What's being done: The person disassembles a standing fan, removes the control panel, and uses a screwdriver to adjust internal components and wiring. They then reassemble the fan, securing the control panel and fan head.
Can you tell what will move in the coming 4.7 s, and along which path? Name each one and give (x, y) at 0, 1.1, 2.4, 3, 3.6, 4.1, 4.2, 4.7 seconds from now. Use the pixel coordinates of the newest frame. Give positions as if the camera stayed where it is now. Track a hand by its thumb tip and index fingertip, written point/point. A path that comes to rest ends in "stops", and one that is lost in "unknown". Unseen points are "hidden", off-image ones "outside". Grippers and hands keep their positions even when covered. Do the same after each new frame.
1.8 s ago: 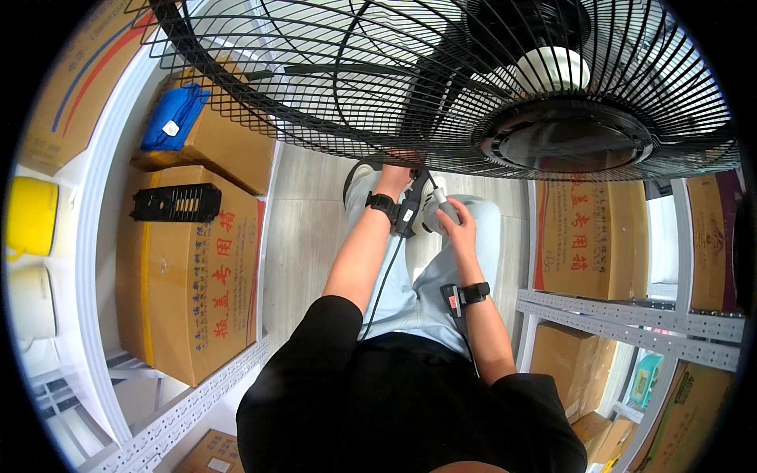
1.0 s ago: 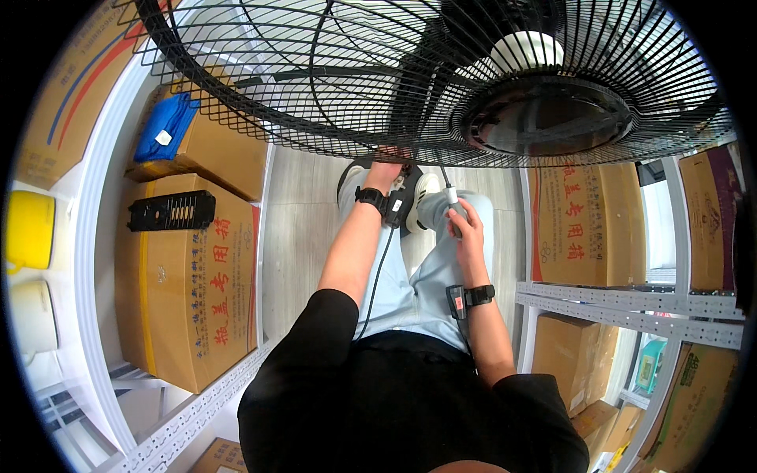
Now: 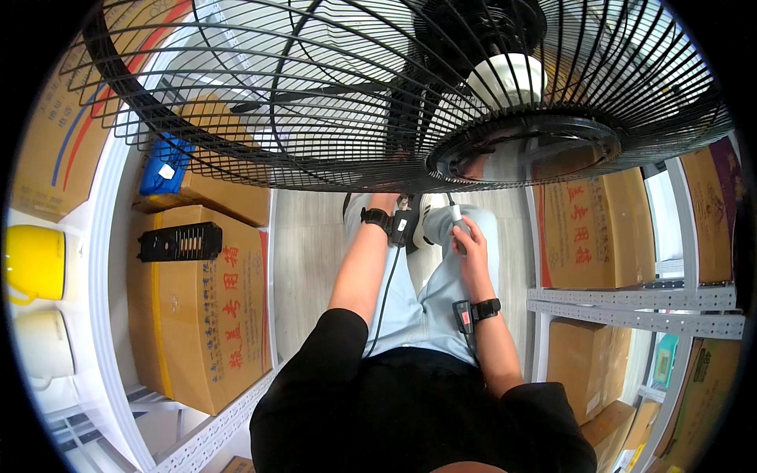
grey and white screwdriver: (457, 215) (446, 211) (438, 220) (439, 220) (433, 206) (431, 201) (429, 202) (424, 203)
left hand: (408, 176)/(409, 158) (391, 194)/(401, 196) (398, 200)/(406, 202) (402, 204)/(407, 203) (402, 201)/(404, 200) (400, 198)/(403, 196) (398, 198)/(402, 196) (393, 196)/(402, 194)
right hand: (457, 229)/(458, 217) (447, 221)/(441, 215) (431, 229)/(430, 223) (432, 228)/(431, 223) (427, 210)/(435, 198) (420, 201)/(426, 197) (420, 202)/(425, 198) (418, 208)/(424, 196)

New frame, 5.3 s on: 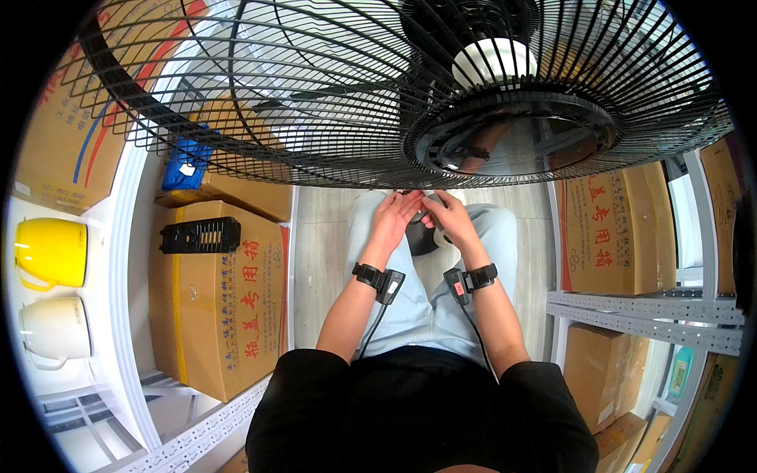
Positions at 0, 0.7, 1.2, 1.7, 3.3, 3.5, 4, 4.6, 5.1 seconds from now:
grey and white screwdriver: (434, 200) (453, 196) (456, 198) (451, 208) (462, 220) (465, 222) (463, 225) (460, 226) (452, 228)
fan wires with white sleeve: hidden (415, 191) (424, 229) (413, 195) (433, 216) (436, 219) (435, 221) (425, 219) (414, 211)
left hand: (399, 193)/(409, 191) (404, 193)/(415, 195) (413, 221)/(422, 231) (403, 200)/(413, 194) (429, 224)/(434, 211) (427, 226)/(434, 212) (432, 224)/(436, 213) (414, 213)/(423, 213) (397, 204)/(405, 207)
right hand: (426, 197)/(424, 194) (446, 204)/(447, 196) (441, 202)/(446, 198) (441, 211)/(440, 207) (445, 218)/(441, 216) (450, 220)/(444, 218) (448, 224)/(442, 221) (445, 226)/(440, 219) (437, 232)/(434, 225)

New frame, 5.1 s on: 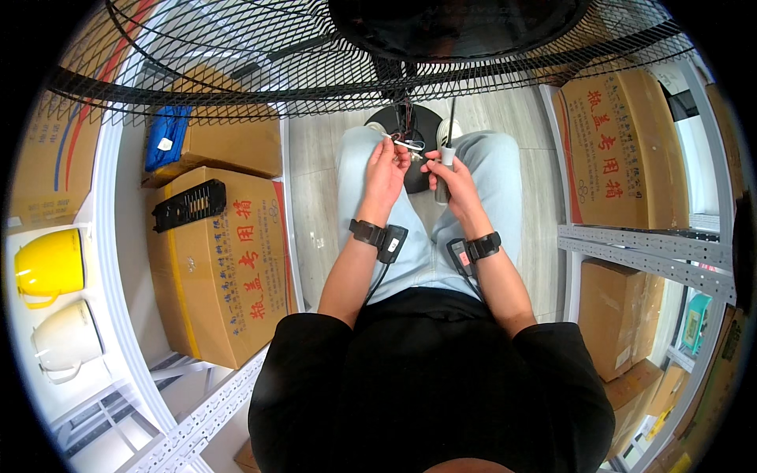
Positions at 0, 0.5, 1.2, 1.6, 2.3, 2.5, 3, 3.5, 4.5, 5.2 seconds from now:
grey and white screwdriver: (447, 157) (434, 161) (433, 171) (427, 175) (425, 176) (425, 176) (427, 173) (427, 172) (449, 169) (457, 169)
fan wires with white sleeve: (405, 144) (400, 130) (394, 116) (393, 113) (393, 113) (393, 112) (395, 113) (394, 113) hidden hidden
left hand: (385, 138)/(395, 140) (387, 131)/(395, 132) (382, 119)/(393, 117) (383, 120)/(389, 114) (390, 125)/(388, 115) (389, 124)/(387, 112) (394, 124)/(394, 115) (389, 123)/(394, 112) (395, 114)/(392, 97) (402, 108)/(400, 90)
right hand: (431, 163)/(428, 156) (418, 171)/(418, 163) (429, 189)/(429, 171) (428, 194)/(427, 174) (425, 196)/(424, 177) (423, 196)/(423, 176) (427, 194)/(434, 166) (424, 190)/(431, 169) (445, 184)/(448, 161) (452, 184)/(458, 163)

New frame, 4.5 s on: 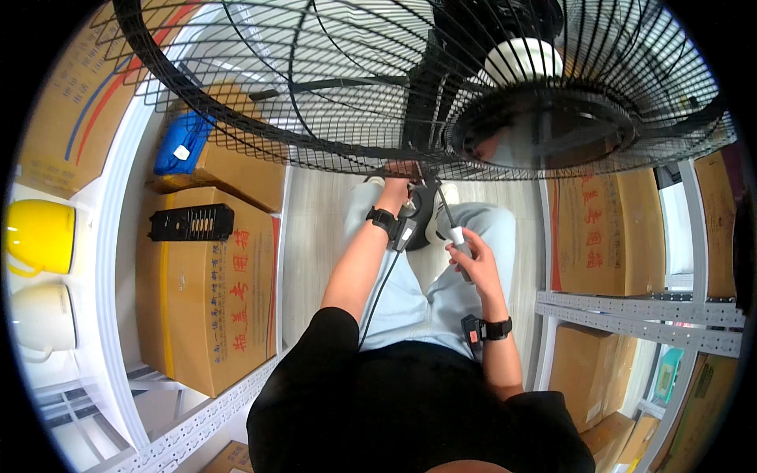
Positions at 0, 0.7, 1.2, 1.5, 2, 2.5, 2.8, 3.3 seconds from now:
left hand: (412, 176)/(412, 159) (420, 171)/(422, 154) (423, 169)/(423, 151) (427, 170)/(428, 152) (430, 168)/(431, 151) (431, 168)/(431, 149) (432, 166)/(432, 147) (435, 163)/(434, 144)

